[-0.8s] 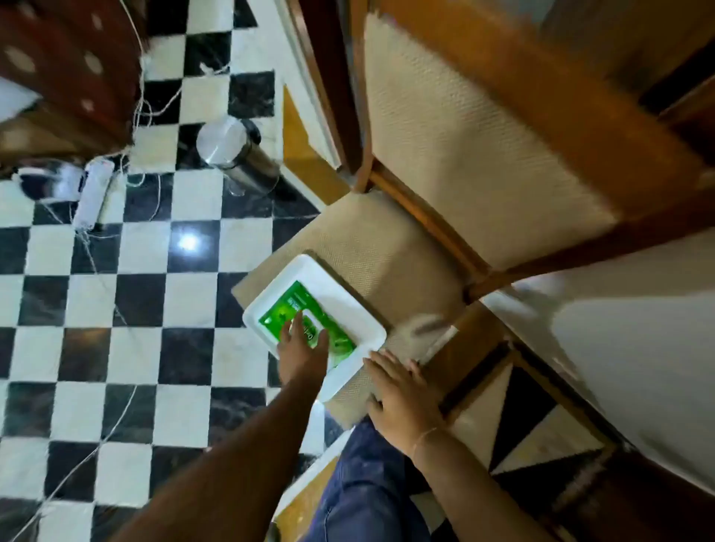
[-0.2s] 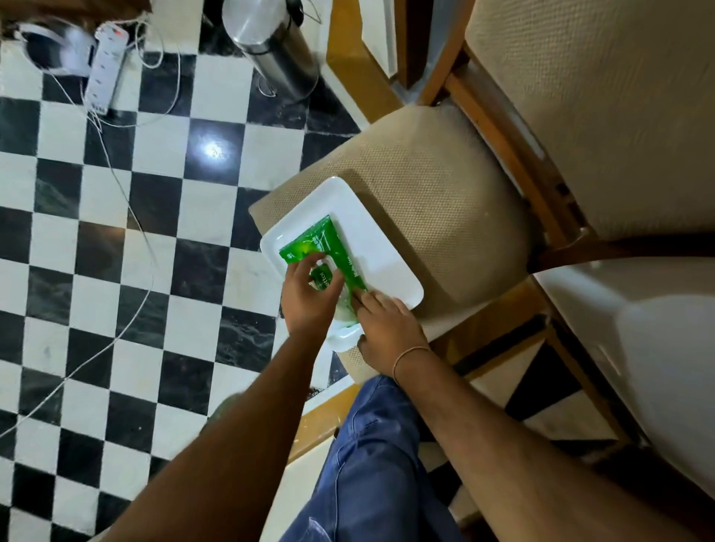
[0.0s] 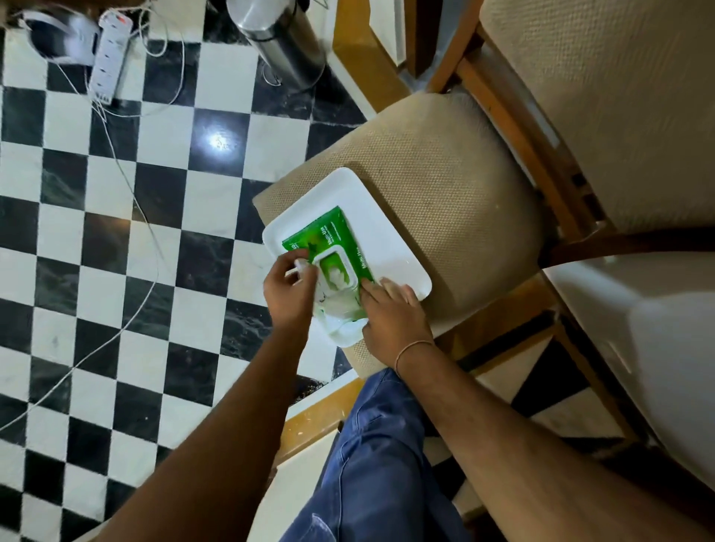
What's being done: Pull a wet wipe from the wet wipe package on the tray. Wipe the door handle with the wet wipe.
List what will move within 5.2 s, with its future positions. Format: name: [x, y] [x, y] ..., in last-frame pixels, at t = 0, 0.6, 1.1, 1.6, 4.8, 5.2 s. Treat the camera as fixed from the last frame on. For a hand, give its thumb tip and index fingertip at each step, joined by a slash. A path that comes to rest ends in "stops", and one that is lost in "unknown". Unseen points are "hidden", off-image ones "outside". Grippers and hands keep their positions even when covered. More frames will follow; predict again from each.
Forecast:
green wet wipe package with white flip lid: [333, 266] [334, 264] [345, 273] [353, 268] stops
left hand: [312, 271]/[310, 260] [310, 288]/[305, 265] [359, 270]/[323, 245] unknown
right hand: [366, 323]/[360, 290] [348, 281]/[345, 280] [522, 337]/[522, 338] unknown

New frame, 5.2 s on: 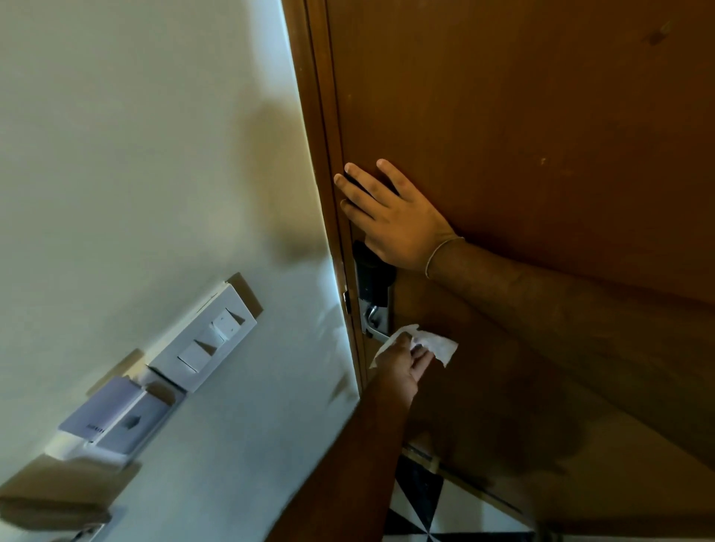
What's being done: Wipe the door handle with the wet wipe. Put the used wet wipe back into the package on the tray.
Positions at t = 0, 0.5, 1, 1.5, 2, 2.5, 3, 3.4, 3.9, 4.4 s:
white wet wipe: [418, 341] [380, 335] [402, 345] [444, 350] [356, 234] [404, 195] [330, 284] outside outside outside
left hand: [416, 337]/[416, 341] [380, 332]/[365, 327] [378, 329]/[402, 353] [440, 342]/[451, 352] [369, 240]/[376, 229] [373, 233]/[362, 193] [324, 377]/[305, 309] outside outside outside
right hand: [366, 229]/[349, 191] [367, 227]/[348, 191] [368, 226]/[350, 192] [365, 233]/[347, 196] [353, 200]/[358, 224] [424, 185]/[403, 172] [346, 296]/[327, 289] outside outside outside

